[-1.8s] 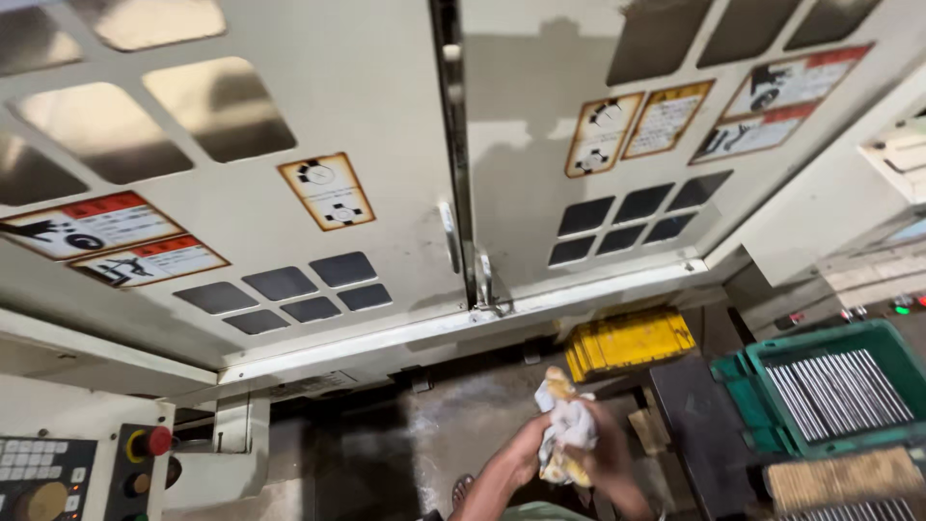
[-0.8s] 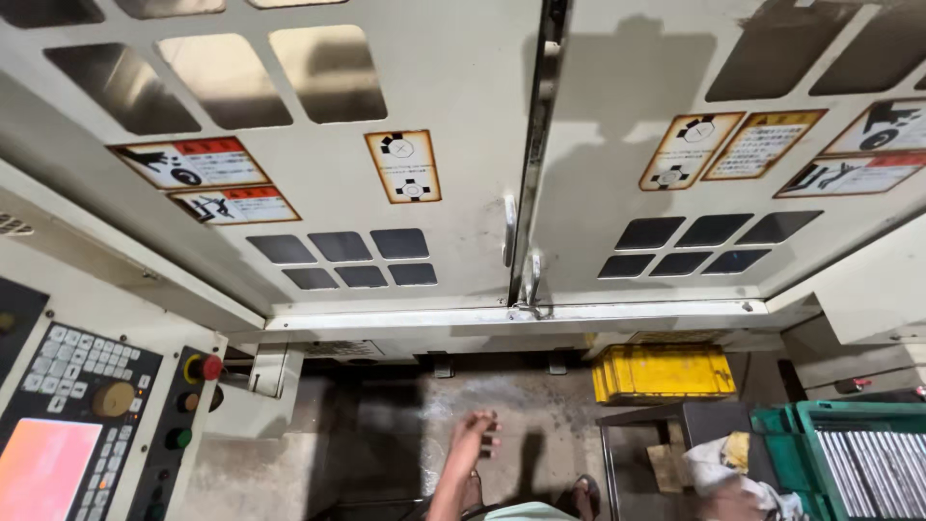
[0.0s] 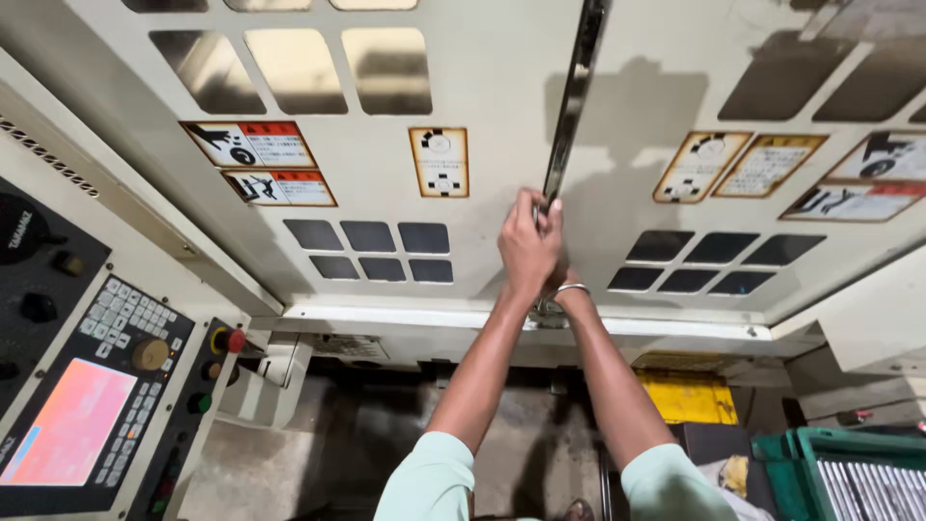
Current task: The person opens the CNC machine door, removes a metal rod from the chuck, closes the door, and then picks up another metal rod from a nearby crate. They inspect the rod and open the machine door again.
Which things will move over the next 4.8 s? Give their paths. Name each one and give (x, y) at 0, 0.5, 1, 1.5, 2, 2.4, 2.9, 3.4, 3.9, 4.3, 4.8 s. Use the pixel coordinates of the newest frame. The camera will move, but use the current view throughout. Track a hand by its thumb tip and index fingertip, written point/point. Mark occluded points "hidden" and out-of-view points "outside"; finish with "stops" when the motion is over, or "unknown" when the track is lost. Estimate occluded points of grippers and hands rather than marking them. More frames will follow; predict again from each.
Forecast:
right hand: (525, 268)/(529, 237) (522, 262)/(532, 236) (532, 276)/(547, 264) (533, 274)/(548, 261) (526, 273)/(544, 255) (525, 279)/(541, 265) (529, 275)/(544, 265) (529, 275)/(543, 266) (530, 290)/(542, 279) (545, 283)/(550, 286) (546, 259)/(540, 258)

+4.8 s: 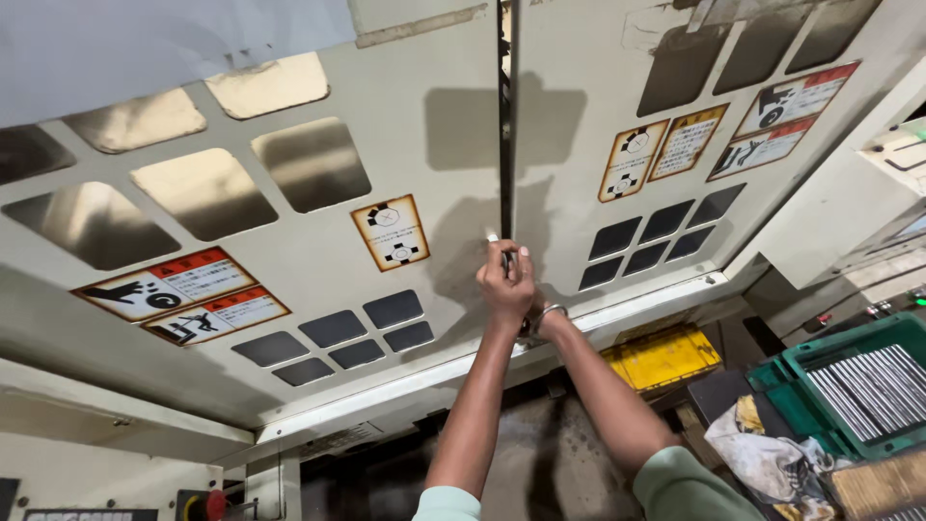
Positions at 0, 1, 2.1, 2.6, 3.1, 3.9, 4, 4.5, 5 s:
left hand: (524, 248)/(515, 250) (517, 260)/(512, 249) stops

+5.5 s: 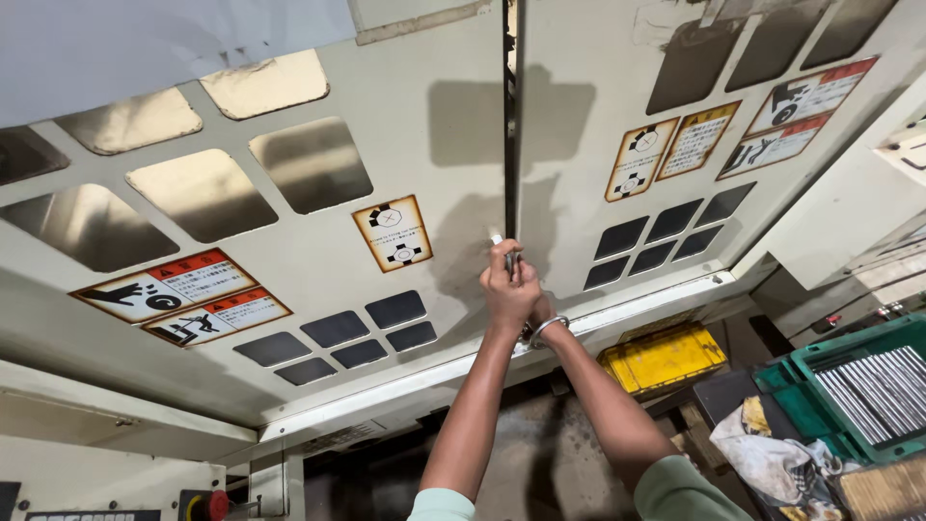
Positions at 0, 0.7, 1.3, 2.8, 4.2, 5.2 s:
left hand: (523, 263)/(516, 247) (518, 265)/(512, 251) (521, 261)/(516, 245) (505, 273)/(486, 235) (495, 272)/(476, 236) (499, 264)/(474, 243)
right hand: (516, 279)/(508, 280) (502, 285)/(502, 278) (505, 273)/(498, 276) (489, 256)/(471, 263) (473, 269)/(462, 268) (486, 274)/(475, 282)

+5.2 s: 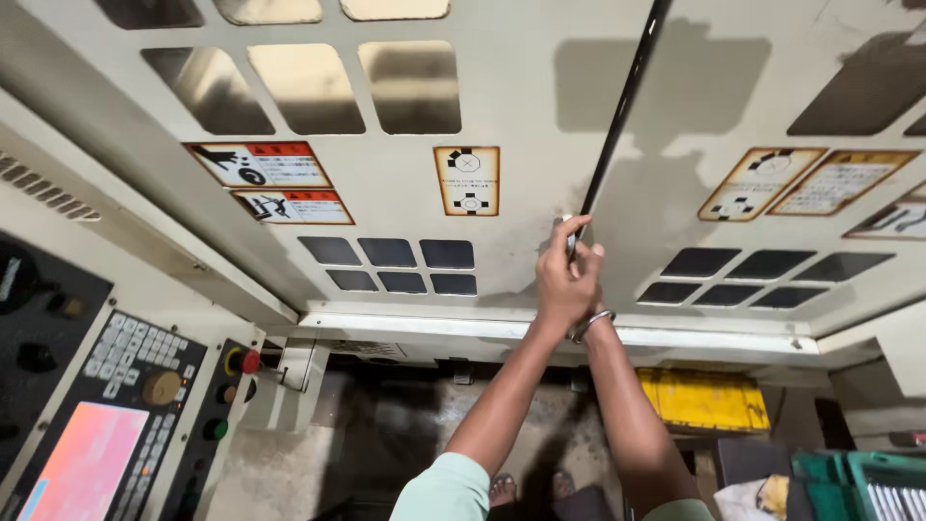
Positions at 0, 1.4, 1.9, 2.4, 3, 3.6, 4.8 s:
left hand: (596, 250)/(580, 219) (570, 251)/(569, 230) stops
right hand: (573, 255)/(558, 259) (545, 280)/(549, 273) (543, 281)/(545, 272) (546, 274)/(544, 265) (548, 275)/(547, 274) stops

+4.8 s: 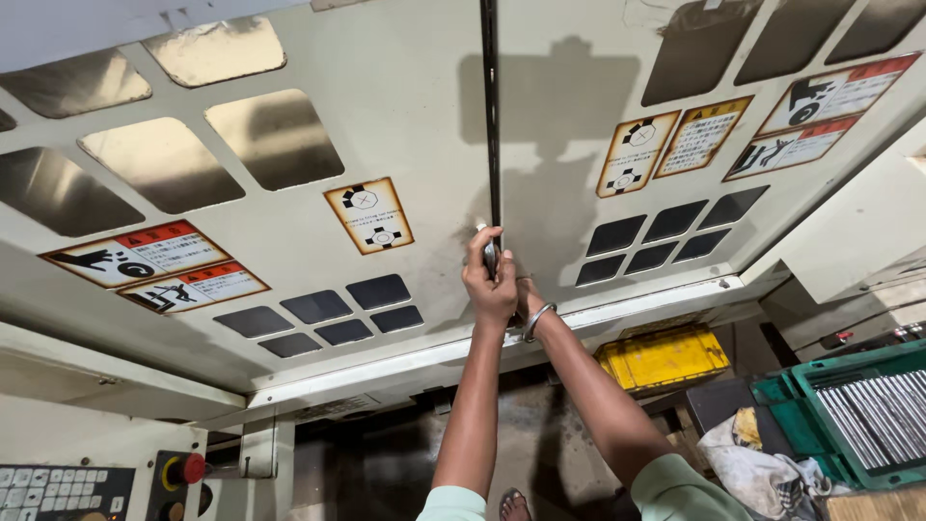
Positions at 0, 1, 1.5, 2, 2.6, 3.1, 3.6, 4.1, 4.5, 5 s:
left hand: (505, 252)/(496, 230) (501, 251)/(490, 231) (501, 251)/(491, 231) (500, 252)/(492, 232) (503, 252)/(494, 231) (504, 250)/(494, 226) (507, 251)/(497, 226) (511, 256)/(501, 230) (512, 254)/(495, 223) (505, 260)/(474, 228)
right hand: (491, 275)/(488, 279) (487, 273)/(483, 274) (487, 277)/(486, 280) (486, 280)/(484, 276) (488, 278)/(484, 273) (514, 302)/(521, 276) (499, 321)/(508, 270) (497, 315)/(488, 291) (487, 303)/(494, 288) (481, 303)/(488, 285)

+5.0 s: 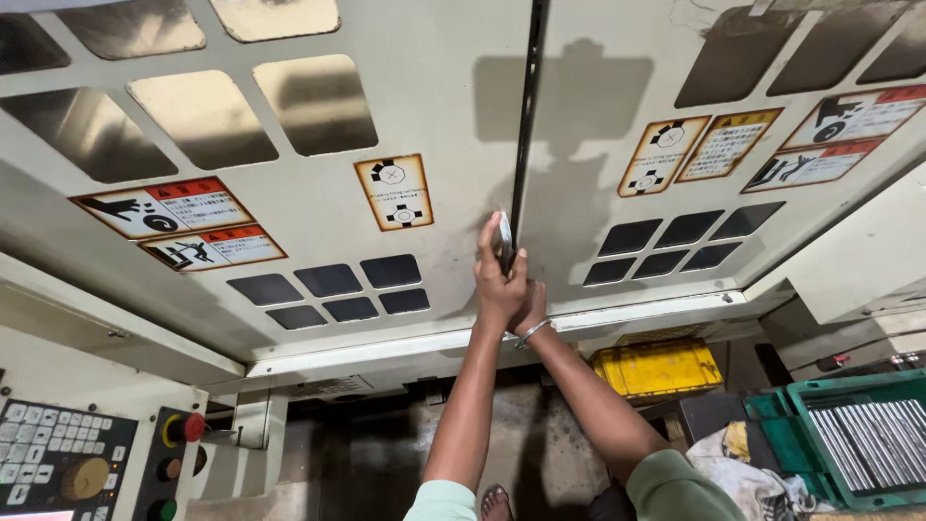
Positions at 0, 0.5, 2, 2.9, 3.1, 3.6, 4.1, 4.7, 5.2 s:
left hand: (519, 252)/(492, 218) (516, 257)/(513, 252) (516, 277)/(485, 244) (501, 278)/(490, 248) (505, 271)/(492, 251) stops

